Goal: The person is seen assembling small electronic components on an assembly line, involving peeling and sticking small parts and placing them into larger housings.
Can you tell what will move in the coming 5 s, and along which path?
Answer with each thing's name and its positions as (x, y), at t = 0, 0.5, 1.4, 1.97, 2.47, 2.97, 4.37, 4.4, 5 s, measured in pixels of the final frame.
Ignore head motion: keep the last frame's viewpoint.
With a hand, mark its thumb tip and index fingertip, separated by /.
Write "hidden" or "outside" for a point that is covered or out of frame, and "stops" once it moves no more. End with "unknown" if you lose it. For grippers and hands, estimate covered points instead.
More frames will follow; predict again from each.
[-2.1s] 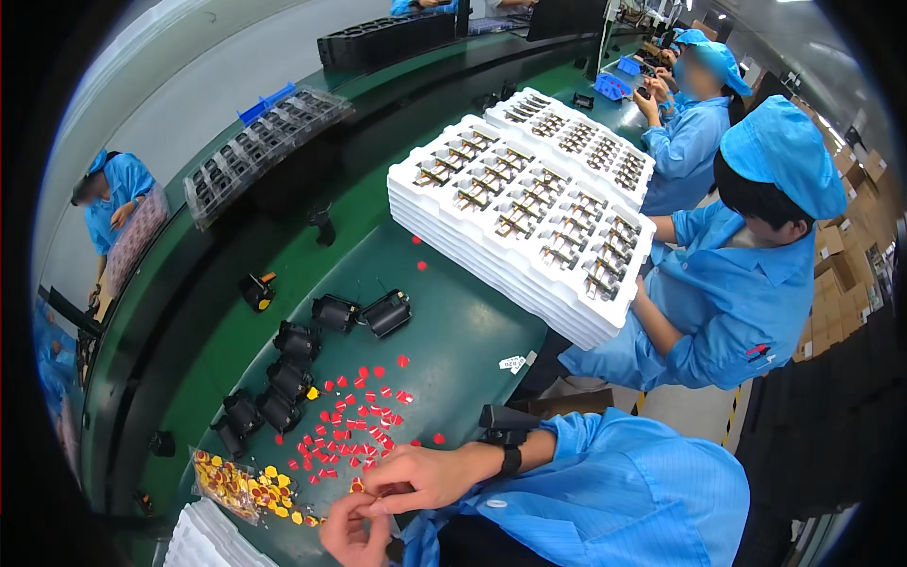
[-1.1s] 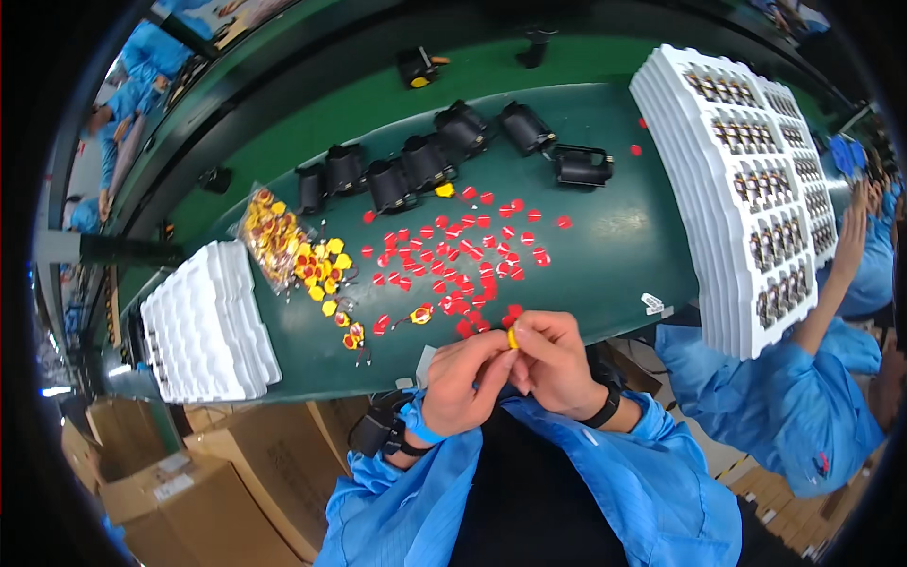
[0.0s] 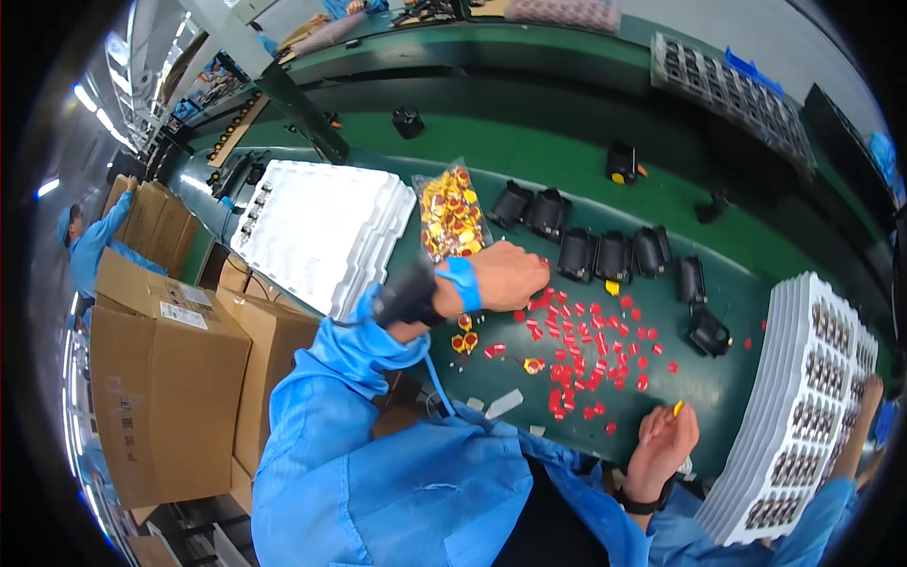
yellow wired speaker: (677, 408) (665, 409) (584, 380) (585, 414) (587, 420) hidden hidden hidden hidden
black plastic housing: (408, 123) (405, 121) (588, 353) (590, 391) (594, 401) (638, 412) (632, 405) stops
left hand: (528, 288)/(528, 263) (412, 133)/(400, 116) (569, 391)/(585, 370) (576, 432)/(590, 406) (583, 415)/(587, 411) (529, 407)/(543, 384) (425, 373)/(450, 357) (481, 436)/(511, 426) (605, 436)/(647, 394)
right hand: (689, 406)/(671, 422) (675, 408)/(658, 417) (590, 390)/(597, 388) (582, 413)/(610, 351) (574, 427)/(615, 374) (626, 438)/(642, 422) (566, 466)/(600, 416) (533, 478)/(574, 411) (614, 488)/(663, 430)

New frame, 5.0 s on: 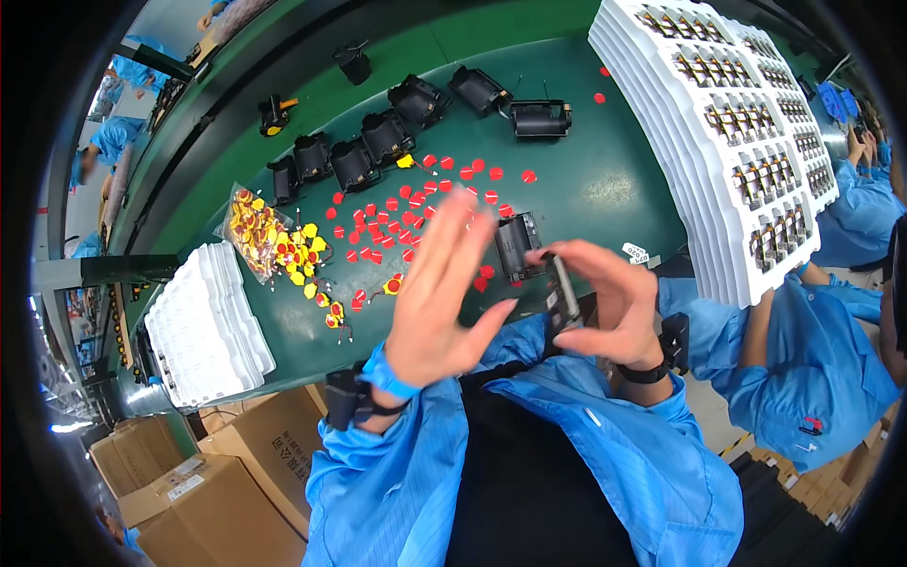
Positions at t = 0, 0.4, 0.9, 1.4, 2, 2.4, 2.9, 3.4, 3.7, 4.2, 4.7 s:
black plastic housing: (517, 247) (513, 275) (482, 294) (476, 291) (460, 287) (467, 280) (464, 285) (454, 289) (441, 59) (375, 42) (375, 42)
printer mechanism with ribbon cable: (561, 293) (577, 266) (526, 276) (518, 267) (495, 284) (505, 271) (506, 263) (497, 270) hidden hidden hidden
left hand: (502, 299)/(492, 228) (501, 311)/(504, 229) (479, 333)/(474, 242) (476, 335)/(469, 239) (474, 329)/(461, 235) (488, 325)/(467, 236) (476, 282)/(466, 243) (472, 299)/(465, 258) (382, 322)/(347, 287) (233, 376)/(229, 374) (310, 261)/(301, 254)
right hand: (557, 341)/(556, 247) (571, 320)/(568, 240) (539, 322)/(516, 263) (531, 316)/(506, 254) (520, 323)/(492, 277) (526, 265)/(522, 244) (508, 271)/(506, 266) (491, 288)/(503, 286) (488, 40)/(520, 53) outside (507, 198)/(511, 200)

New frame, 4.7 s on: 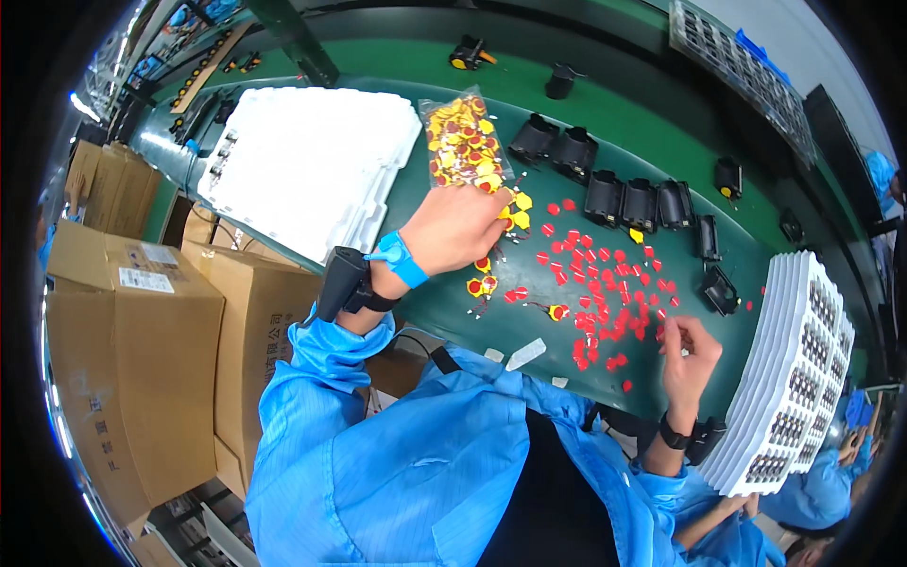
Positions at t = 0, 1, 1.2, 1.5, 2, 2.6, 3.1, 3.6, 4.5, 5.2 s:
yellow wired speaker: hidden (608, 324) (624, 336) (635, 330) (649, 351) (708, 374) (708, 364) (654, 312) (666, 357) hidden
black plastic housing: (563, 81) (563, 81) (563, 81) (563, 81) (563, 81) (563, 81) (501, 66) (653, 288) (673, 329) (665, 357)
left hand: (503, 224)/(495, 208) (596, 332)/(609, 319) (605, 340)/(625, 330) (609, 337)/(619, 325) (624, 358)/(625, 355) (660, 315)/(648, 304) (511, 85)/(502, 74) (635, 326)/(648, 299) (666, 369)/(667, 348) (594, 365)/(624, 341)
right hand: (669, 323)/(667, 325) (642, 331)/(616, 321) (651, 328)/(616, 346) (646, 335)/(632, 354) (662, 354)/(649, 353) (715, 380)/(707, 373) (711, 372)/(706, 366) (657, 321)/(663, 320) (646, 362)/(684, 289) (653, 386)/(669, 368)

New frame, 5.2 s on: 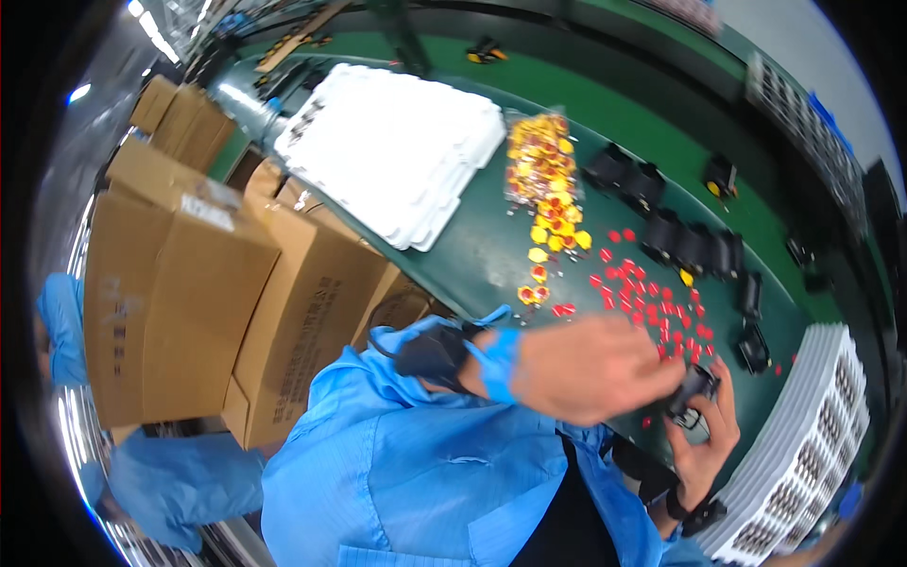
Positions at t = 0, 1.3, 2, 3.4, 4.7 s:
black plastic housing: (690, 393) (692, 382) (692, 382) (690, 409) (686, 414)
printer mechanism with ribbon cable: hidden hidden hidden (709, 454) (694, 429)
left hand: (623, 382)/(657, 363) (285, 114)/(299, 102) (346, 76)/(342, 74) (647, 415)/(705, 381) (640, 426)/(699, 379)
right hand: (672, 421)/(691, 406) (701, 425)/(716, 412) (729, 425)/(733, 412) (667, 480)/(724, 440) (659, 466)/(690, 418)

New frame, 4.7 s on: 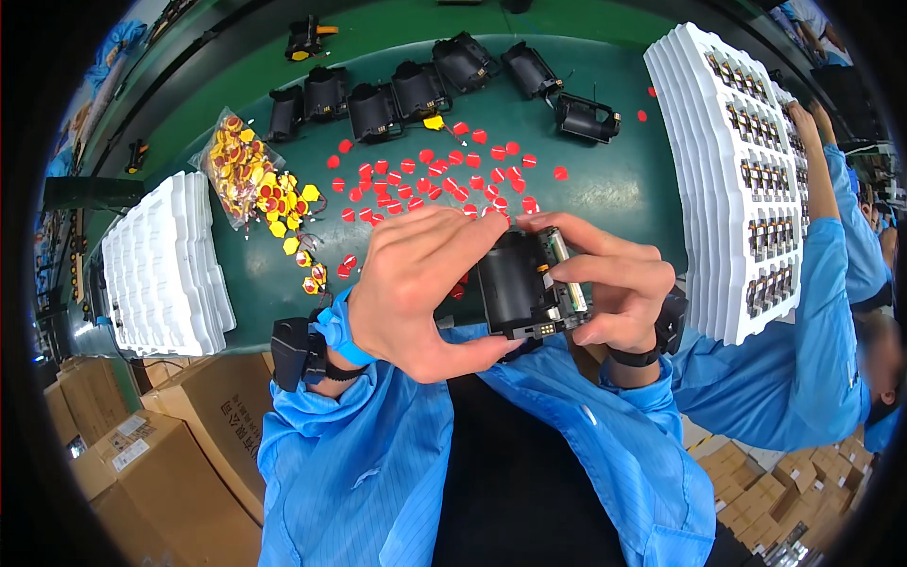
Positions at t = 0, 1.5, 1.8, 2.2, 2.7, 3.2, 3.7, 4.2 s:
yellow wired speaker: hidden hidden hidden hidden hidden hidden (556, 17) (444, 11)
black plastic housing: (519, 283) (511, 296) (527, 277) (507, 269) (503, 269) (488, 171) (555, 3) outside
printer mechanism with ribbon cable: (564, 276) (538, 291) (558, 257) (545, 250) (532, 249) hidden hidden hidden
left hand: (491, 326)/(504, 228) (489, 338)/(503, 240) (499, 326)/(515, 233) (510, 262)/(517, 212) (497, 275)/(511, 226) (476, 252)/(428, 148) (314, 338)/(309, 325) (328, 283)/(310, 278)
right hand: (556, 348)/(549, 269) (535, 353)/(528, 282) (551, 277)/(558, 248) (541, 261)/(540, 239) (527, 263)/(542, 266) (520, 158)/(547, 167) outside/(575, 2) (593, 76)/(580, 74)

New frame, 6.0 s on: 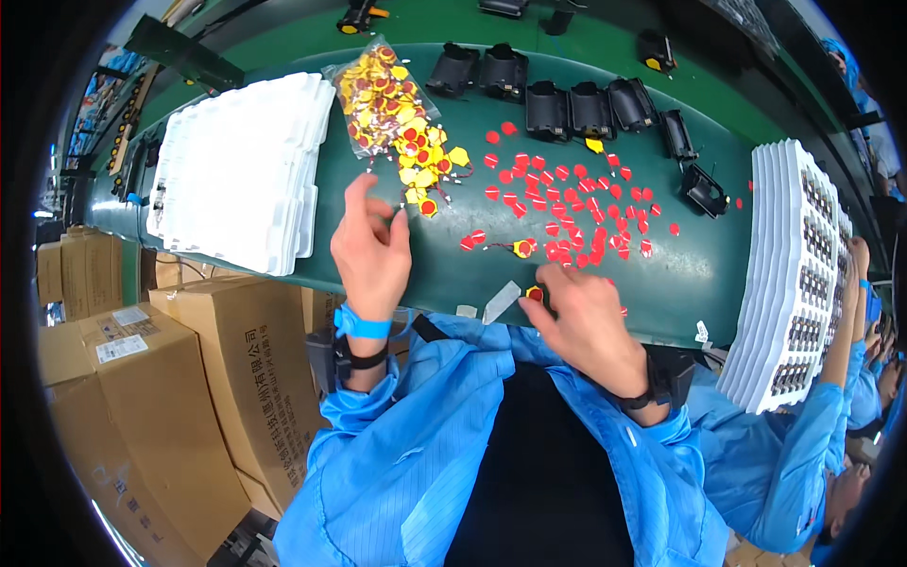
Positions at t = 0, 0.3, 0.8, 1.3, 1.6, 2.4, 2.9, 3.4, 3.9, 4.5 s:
yellow wired speaker: (534, 295) (537, 290) (543, 281) (619, 281) (634, 292) (683, 284) (678, 283) (630, 252) (606, 273) (623, 299)
black plastic housing: (503, 6) (503, 6) (503, 6) (503, 6) (503, 6) (503, 6) outside (608, 235) (616, 245) (643, 267)
left hand: (406, 216)/(389, 188) (511, 279)/(507, 271) (535, 284)/(529, 282) (606, 297)/(601, 301) (622, 304)/(619, 305) (651, 253)/(608, 230) (439, 0)/outside (601, 273)/(597, 242) (587, 292)/(607, 262) (629, 301)/(613, 288)
right hand: (541, 294)/(548, 283) (534, 298)/(535, 278) (545, 299)/(541, 266) (637, 286)/(621, 304) (647, 295)/(631, 312) (687, 294)/(678, 295) (683, 290)/(677, 287) (643, 260)/(637, 253) (620, 285)/(626, 282) (623, 299)/(638, 227)

